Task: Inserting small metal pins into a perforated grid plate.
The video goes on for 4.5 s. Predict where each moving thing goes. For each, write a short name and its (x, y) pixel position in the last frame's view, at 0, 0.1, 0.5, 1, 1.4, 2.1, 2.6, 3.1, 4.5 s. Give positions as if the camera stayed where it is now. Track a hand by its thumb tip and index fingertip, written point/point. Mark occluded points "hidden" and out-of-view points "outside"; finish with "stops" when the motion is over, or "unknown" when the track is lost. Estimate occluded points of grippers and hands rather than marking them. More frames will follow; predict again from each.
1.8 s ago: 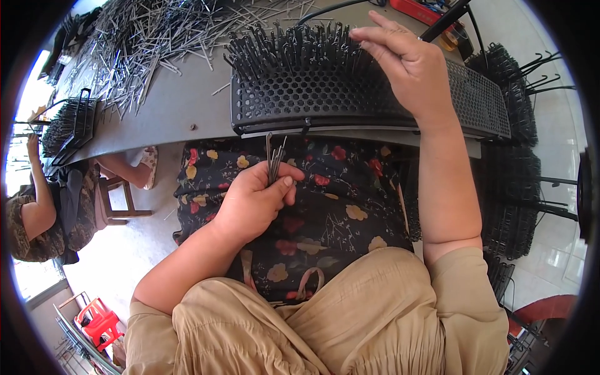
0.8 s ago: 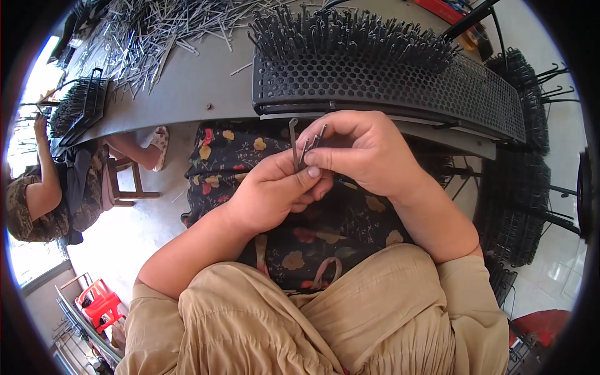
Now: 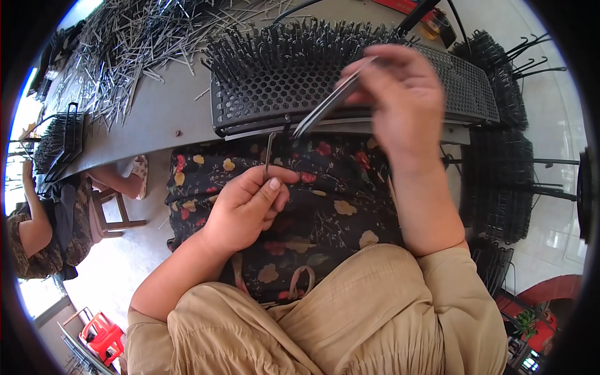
small bunch of metal pins: (333, 99) (388, 61) (399, 56) (401, 57) (402, 57) (391, 54) (383, 52) stops
right hand: (369, 65)/(369, 47) (423, 48)/(427, 38) (425, 48)/(430, 41) (437, 53)/(439, 47) (438, 54)/(440, 47) (416, 40)/(415, 29) (399, 32)/(394, 20) (408, 24)/(405, 26) (401, 36)/(390, 24)

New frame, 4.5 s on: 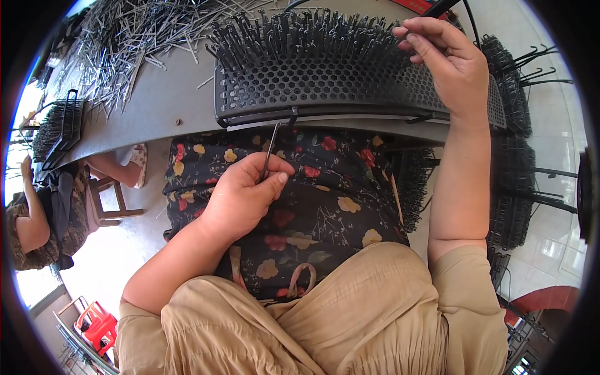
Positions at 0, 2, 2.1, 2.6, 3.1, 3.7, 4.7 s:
left hand: (285, 177)/(292, 174) (293, 184)/(290, 165) (292, 182)/(290, 165) (183, 125)/(185, 117) (153, 55)/(118, 57) (155, 25)/(130, 28) (134, 69)/(126, 58)
right hand: (417, 35)/(407, 22) (420, 55)/(428, 47) (414, 53)/(418, 50) (400, 56)/(411, 32) (400, 55)/(416, 33) (407, 56)/(423, 37) (412, 57)/(425, 40)

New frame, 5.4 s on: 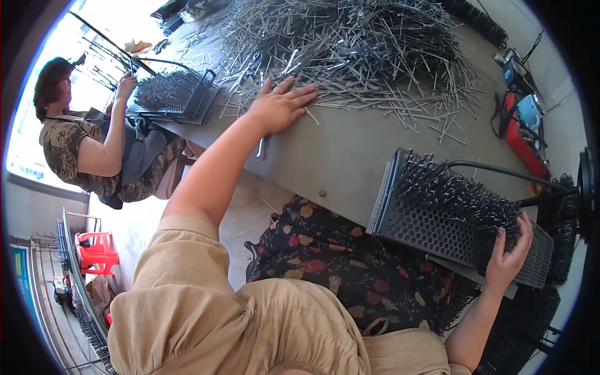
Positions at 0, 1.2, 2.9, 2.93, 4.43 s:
left hand: (304, 114)/(315, 94) (274, 105)/(243, 87) (294, 91)/(280, 63) (296, 91)/(283, 62) (286, 96)/(280, 78)
right hand: (507, 229)/(521, 217) (511, 230)/(529, 219) (508, 234)/(534, 226) stops

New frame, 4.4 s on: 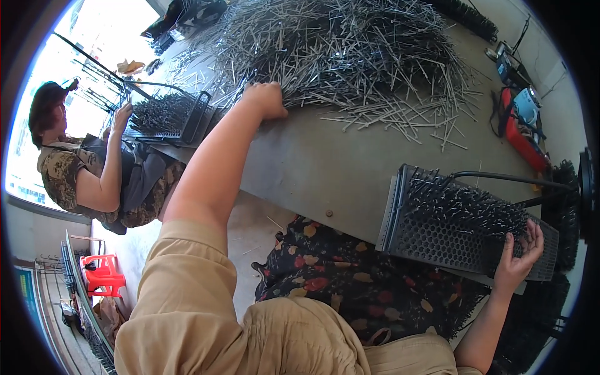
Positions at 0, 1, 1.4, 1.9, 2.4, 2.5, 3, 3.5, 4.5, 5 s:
large bundle of metal pins: (286, 94) (279, 40) (254, 31) (276, 5) outside (304, 31) (296, 52) (257, 86) (265, 41) (303, 3)
left hand: (281, 113)/(274, 94) (266, 50)/(268, 48) (236, 41)/(234, 30) (295, 20)/(290, 19) (304, 12)/outside (293, 45)/(287, 28) (280, 62)/(279, 54) (279, 83)/(265, 78) (279, 54)/(272, 52) (320, 10)/(313, 8)
right hand: (515, 235)/(536, 224) (519, 241)/(540, 233) (517, 241)/(529, 229) (517, 243)/(540, 236) (517, 244)/(548, 248) (515, 242)/(546, 244) (512, 239)/(541, 237) (513, 241)/(541, 239) (515, 236)/(525, 227) (515, 240)/(528, 231)

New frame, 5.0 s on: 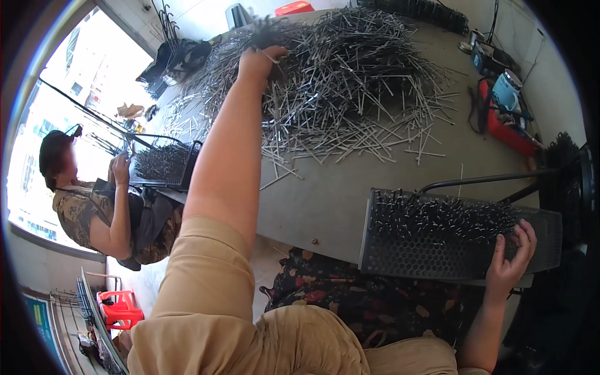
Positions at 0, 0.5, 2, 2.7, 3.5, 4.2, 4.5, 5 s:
large bundle of metal pins: (267, 47) (279, 69) (379, 362) (445, 312) (434, 323) (425, 328) (421, 331) (425, 316)
left hand: (283, 50)/(278, 49) (263, 51)/(265, 51) outside/(390, 371) (431, 333)/(442, 311) (418, 351)/(427, 323) (404, 348)/(401, 310) (399, 337)/(403, 307) (432, 345)/(422, 303)
right hand: (505, 236)/(518, 225) (503, 236)/(522, 222) (400, 351)/(381, 317) (452, 303)/(436, 285) (439, 314)/(450, 271) (446, 311)/(464, 258) (447, 311)/(461, 257) (431, 295)/(454, 252)

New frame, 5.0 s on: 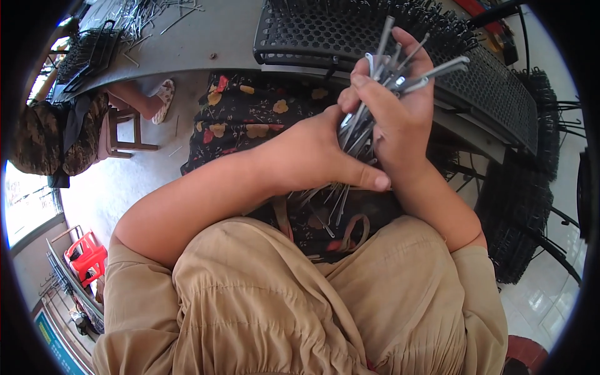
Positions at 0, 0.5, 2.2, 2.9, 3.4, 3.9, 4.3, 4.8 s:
large bundle of metal pins: (364, 127) (369, 126) (368, 133) (350, 141) (328, 139) (314, 133) (305, 130) (257, 122)
handful of metal pins: hidden hidden hidden (477, 99) (365, 216) (354, 188) (308, 214) (366, 190)
left hand: (382, 177)/(360, 122) (367, 175)/(364, 134) (365, 177)/(360, 161) (359, 179)/(354, 165) (347, 148)/(334, 153) (340, 136)/(333, 148) (330, 127)/(322, 137) (281, 109)/(274, 118)
right hand: (364, 80)/(392, 35) (382, 67)/(391, 22) (441, 32)/(423, 49) (540, 65)/(526, 85) (354, 209)/(335, 202) (322, 209)/(327, 179) (321, 202)/(279, 195) (327, 207)/(322, 194)

